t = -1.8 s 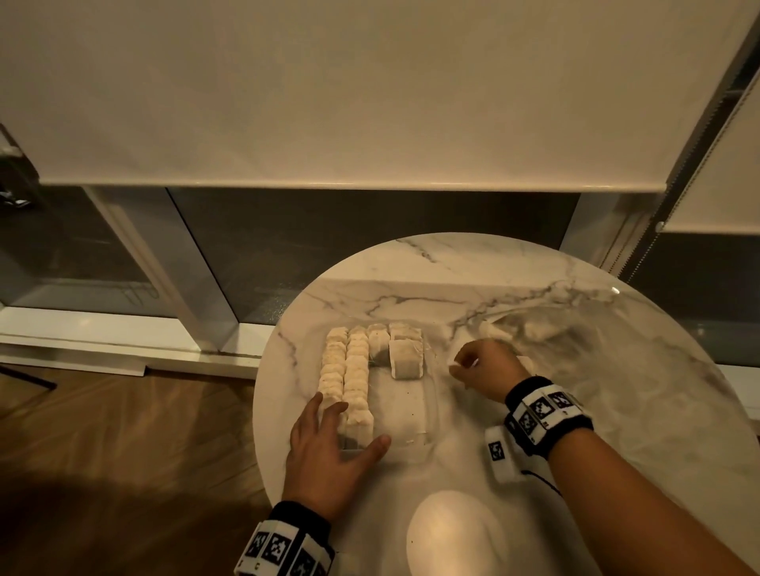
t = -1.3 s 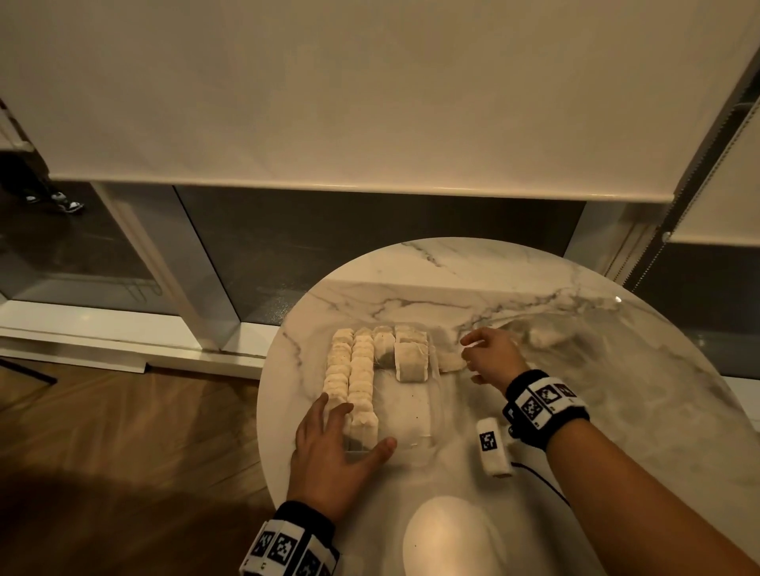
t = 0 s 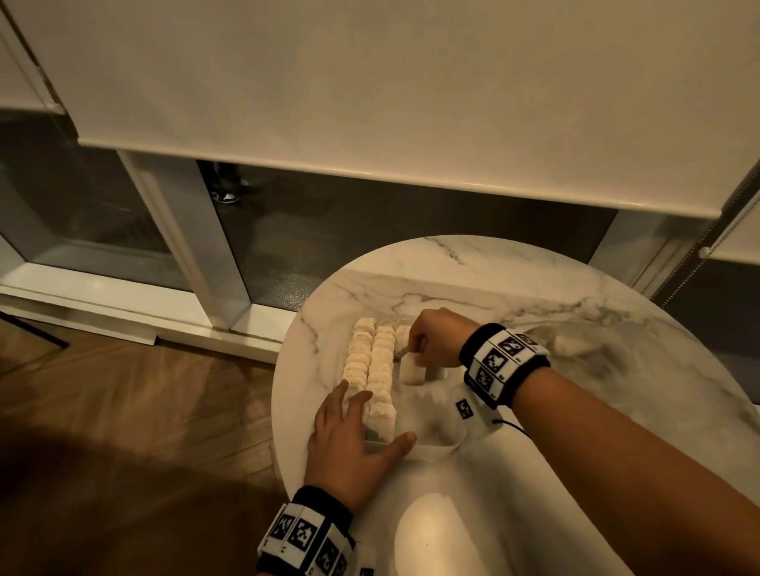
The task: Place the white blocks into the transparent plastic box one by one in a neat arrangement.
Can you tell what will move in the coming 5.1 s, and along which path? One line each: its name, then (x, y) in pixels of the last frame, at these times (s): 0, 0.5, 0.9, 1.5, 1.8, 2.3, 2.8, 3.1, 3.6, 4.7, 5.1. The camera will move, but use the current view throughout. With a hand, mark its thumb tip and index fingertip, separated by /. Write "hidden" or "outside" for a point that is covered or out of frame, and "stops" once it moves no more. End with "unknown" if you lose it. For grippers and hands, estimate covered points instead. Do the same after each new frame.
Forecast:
clear plastic bag: (600, 362) (600, 362) (600, 362) (600, 362) (600, 362) (600, 362) (605, 372) (598, 364) (614, 380) (617, 372) (617, 372)
white block: (411, 367) (405, 350) (407, 349) (407, 356) stops
white block: (552, 385) (552, 385) (552, 385) (552, 385) (552, 385) (552, 385) (552, 385) (552, 385) hidden (564, 365) (532, 375)
left hand: (413, 437)/(374, 391) (413, 437)/(375, 391) (413, 437)/(374, 390) (414, 436)/(374, 394) (407, 438)/(367, 386) (520, 446)/(515, 433) (584, 464)/(571, 448) (607, 459)/(581, 407) (580, 402)/(563, 398) (622, 381)/(601, 374) (528, 378)/(535, 368)
right hand: (420, 358)/(413, 353) (412, 351)/(415, 334) (414, 335)/(417, 325) (450, 349)/(448, 340) (559, 408)/(558, 403) outside (688, 425)/(696, 452) (671, 400)/(660, 407) (750, 437)/(719, 438) (593, 395)/(603, 375) (557, 396)/(567, 391)

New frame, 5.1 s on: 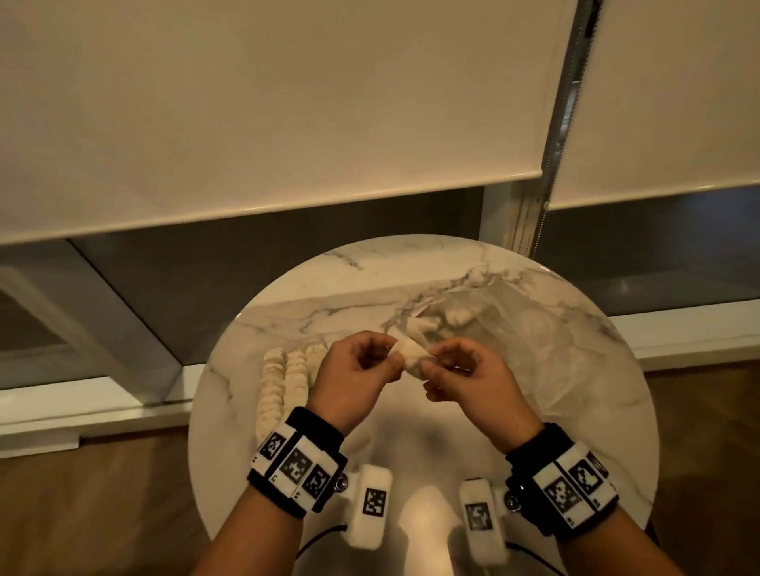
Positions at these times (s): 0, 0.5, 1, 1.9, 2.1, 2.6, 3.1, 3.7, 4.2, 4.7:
clear plastic bag: (511, 338) (511, 338) (511, 338) (511, 338) (511, 338) (511, 338) (511, 338) (511, 338) (494, 331) (486, 323)
white block: (411, 354) (370, 391) (331, 381) (318, 383) stops
left hand: (398, 359)/(400, 348) (364, 375)/(359, 363) (268, 419)/(253, 396) (246, 423)/(243, 404) (248, 423)/(244, 405) (252, 422)/(251, 406) (254, 398)/(252, 381) (446, 369)/(446, 364) (458, 374)/(458, 366) (460, 358)/(472, 364)
right hand: (423, 367)/(429, 360) (365, 381)/(361, 374) (330, 369)/(329, 367) (321, 375)/(315, 372) (320, 369)/(318, 359) (305, 355)/(308, 351) (383, 338)/(384, 342) (534, 353)/(579, 368) (543, 348)/(548, 366) (502, 348)/(495, 365)

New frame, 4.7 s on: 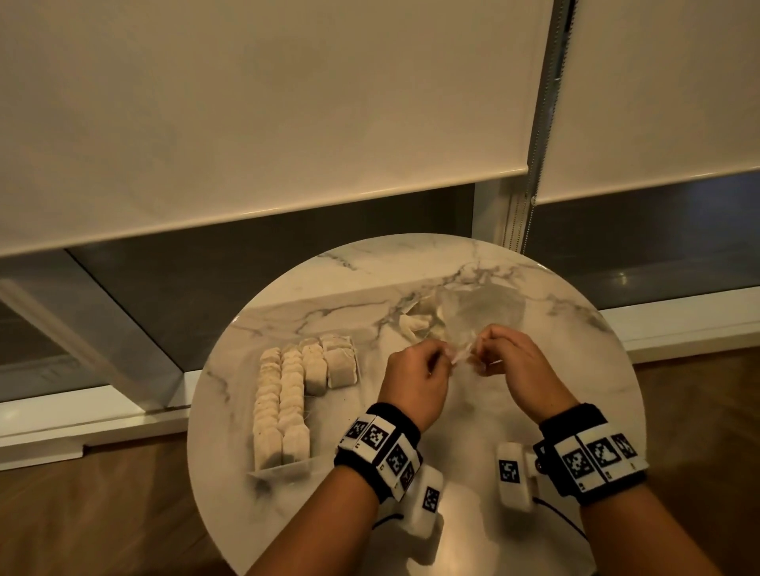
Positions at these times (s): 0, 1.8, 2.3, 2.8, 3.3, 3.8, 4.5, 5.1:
clear plastic bag: (473, 318) (447, 307) (448, 310) (456, 323) (466, 316) (448, 344) stops
bunch of white blocks: hidden hidden hidden (465, 329) (463, 348) (423, 380) (419, 374) (418, 363)
white block: hidden hidden hidden hidden hidden (398, 367) (353, 352) (342, 377)
left hand: (447, 353)/(458, 358) (430, 345)/(445, 345) (435, 354)/(447, 355) (427, 347)/(436, 351) (415, 348)/(430, 346) (387, 359)/(397, 350) (339, 356)/(340, 351) (338, 370)/(331, 362)

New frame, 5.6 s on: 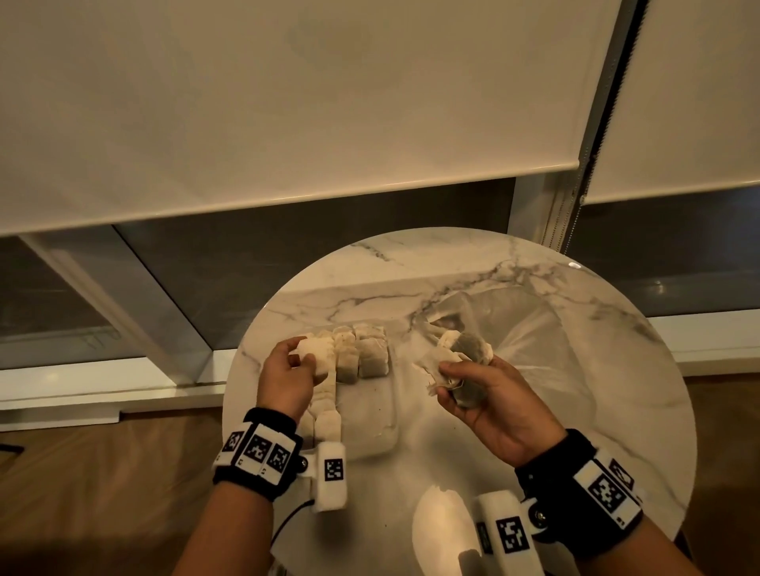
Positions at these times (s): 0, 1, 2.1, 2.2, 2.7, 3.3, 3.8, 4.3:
bunch of white blocks: (463, 360) (471, 359) (442, 360) (445, 361) (430, 358) (446, 364) (465, 364) (469, 366)
white block: (312, 352) (348, 370) hidden hidden hidden hidden hidden hidden
white block: hidden hidden (410, 387) (406, 381) (396, 396) (372, 367) (374, 363) (401, 370)
white block: hidden hidden hidden hidden hidden (407, 353) (413, 368) (413, 368)
left hand: (308, 355)/(306, 337) (332, 357)/(335, 356) (394, 365)/(394, 356) (388, 366)/(389, 355) (402, 377)/(404, 346) (360, 358)/(363, 359) (367, 345)/(371, 337) (398, 346)/(406, 325)
right hand: (438, 368)/(439, 348) (448, 372)/(448, 351) (410, 373)/(412, 351) (412, 378)/(414, 355) (401, 383)/(401, 361) (419, 377)/(420, 364) (443, 375)/(444, 365) (449, 376)/(451, 364)

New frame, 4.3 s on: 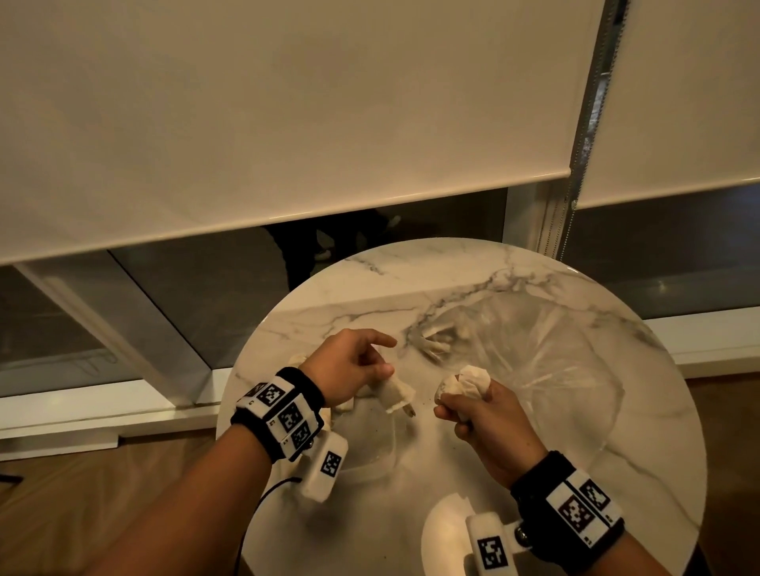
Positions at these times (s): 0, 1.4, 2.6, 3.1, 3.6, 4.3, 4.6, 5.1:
white block: (394, 392) (364, 380) (371, 385) stops
left hand: (390, 367)/(398, 344) (349, 364)/(365, 362) (368, 372)/(370, 360) (374, 366)/(375, 365) (370, 375)/(369, 377) (376, 376)/(373, 370) (371, 372)/(374, 364) (368, 354)/(373, 347)

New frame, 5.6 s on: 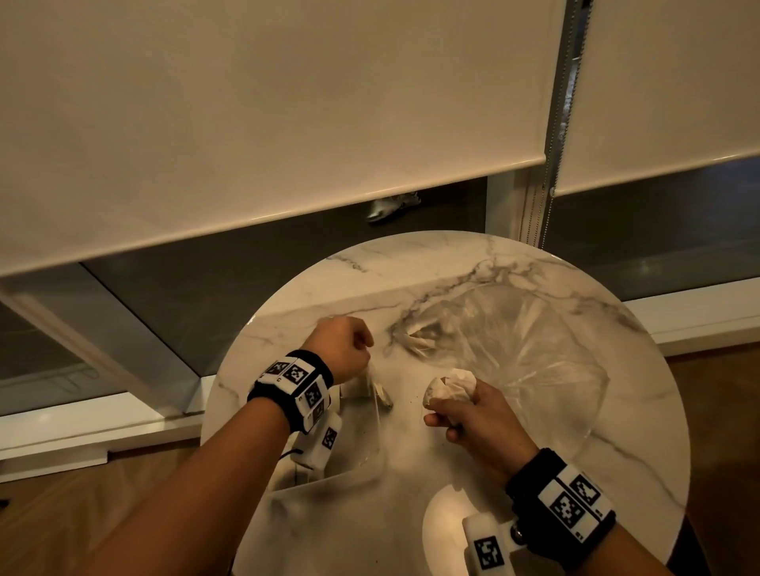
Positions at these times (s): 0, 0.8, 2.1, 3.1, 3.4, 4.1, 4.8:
white block: (382, 394) (397, 370) (326, 410) (328, 413) hidden hidden hidden
white block: hidden hidden hidden hidden (406, 392) (346, 401) (329, 409)
left hand: (360, 349)/(372, 346) (395, 357)/(392, 359) (324, 387)/(334, 388) (356, 360)/(361, 354) (399, 367)/(418, 366) (346, 389)/(343, 392) (317, 403)/(325, 399)
right hand: (432, 401)/(433, 387) (438, 399)/(439, 386) (435, 404)/(435, 389) (434, 395)/(431, 382) (415, 402)/(406, 386) (415, 398)/(413, 392) (426, 402)/(423, 397)

